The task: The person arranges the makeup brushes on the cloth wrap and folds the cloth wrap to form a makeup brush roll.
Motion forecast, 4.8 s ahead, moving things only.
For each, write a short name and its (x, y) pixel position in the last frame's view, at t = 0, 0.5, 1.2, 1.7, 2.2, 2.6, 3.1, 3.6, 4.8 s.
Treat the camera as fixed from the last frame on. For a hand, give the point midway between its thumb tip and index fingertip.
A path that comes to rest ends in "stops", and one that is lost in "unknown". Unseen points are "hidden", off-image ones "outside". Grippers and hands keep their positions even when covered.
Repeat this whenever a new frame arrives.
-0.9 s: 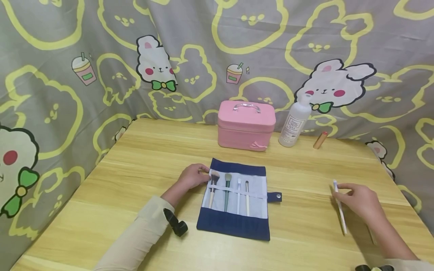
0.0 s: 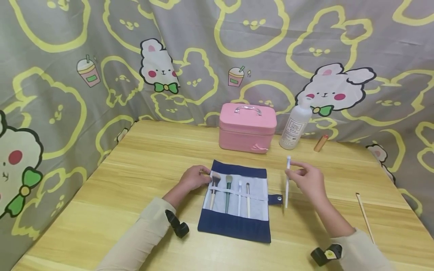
pale lavender makeup brush: (288, 182) (265, 174) (257, 178) (255, 190) (255, 192) (255, 193) (254, 197) (254, 201) (254, 203)
right hand: (290, 168) (269, 161) (259, 170) (256, 177) (256, 180) (256, 176) (254, 181) (254, 188) unknown

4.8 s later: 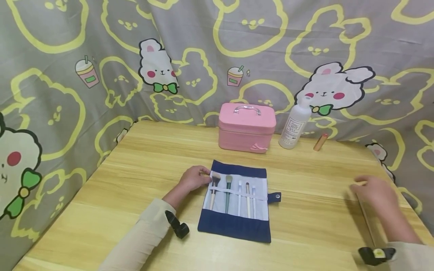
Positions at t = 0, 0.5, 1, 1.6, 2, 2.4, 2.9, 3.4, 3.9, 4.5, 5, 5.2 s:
thin cream makeup brush: (366, 220) (363, 218) (360, 216) (308, 174) (281, 170) (269, 172) (264, 185) (262, 194) (262, 195) (261, 199) stops

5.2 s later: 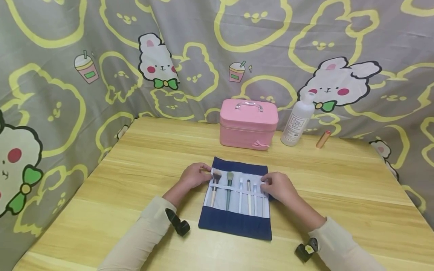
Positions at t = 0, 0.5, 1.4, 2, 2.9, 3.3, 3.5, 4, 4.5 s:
navy cloth brush wrap: (237, 199) (237, 199) (237, 198) (240, 196) (252, 190) (254, 192) (254, 192) (254, 192) (255, 185)
pale lavender makeup brush: (256, 200) (256, 200) (255, 196) (258, 197) (260, 176) stops
thin cream makeup brush: (263, 198) (263, 201) (263, 195) (264, 196) (261, 169) stops
left hand: (211, 174) (211, 175) (209, 167) (210, 171) (216, 206) (223, 213) (224, 208) (223, 204) (221, 194)
right hand: (262, 185) (261, 189) (240, 224) (234, 245) (287, 208) (293, 206) (290, 215) (287, 220) (292, 205)

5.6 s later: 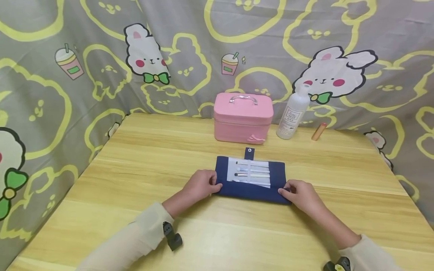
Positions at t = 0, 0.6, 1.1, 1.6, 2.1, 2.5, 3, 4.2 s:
navy cloth brush wrap: (250, 181) (251, 182) (251, 181) (250, 176) (251, 174) stops
left hand: (218, 188) (224, 190) (225, 192) (225, 172) (224, 164) (225, 166) stops
right hand: (284, 193) (281, 196) (283, 201) (286, 184) (284, 174) (284, 173) (276, 165) (252, 171)

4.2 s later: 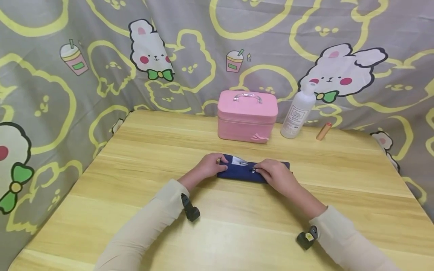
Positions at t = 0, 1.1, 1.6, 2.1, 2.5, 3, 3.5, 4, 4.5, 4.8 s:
navy cloth brush wrap: (252, 170) (253, 171) (253, 171) (253, 171) (253, 170) (253, 170) (255, 172) (254, 174) (254, 177) (256, 179)
left hand: (228, 166) (228, 166) (228, 166) (228, 166) (229, 166) (228, 166) (241, 158) (240, 168) (238, 165) (232, 175)
right hand: (256, 170) (254, 179) (253, 175) (253, 176) (254, 176) (254, 175) (273, 164) (274, 172) (274, 171) (279, 174)

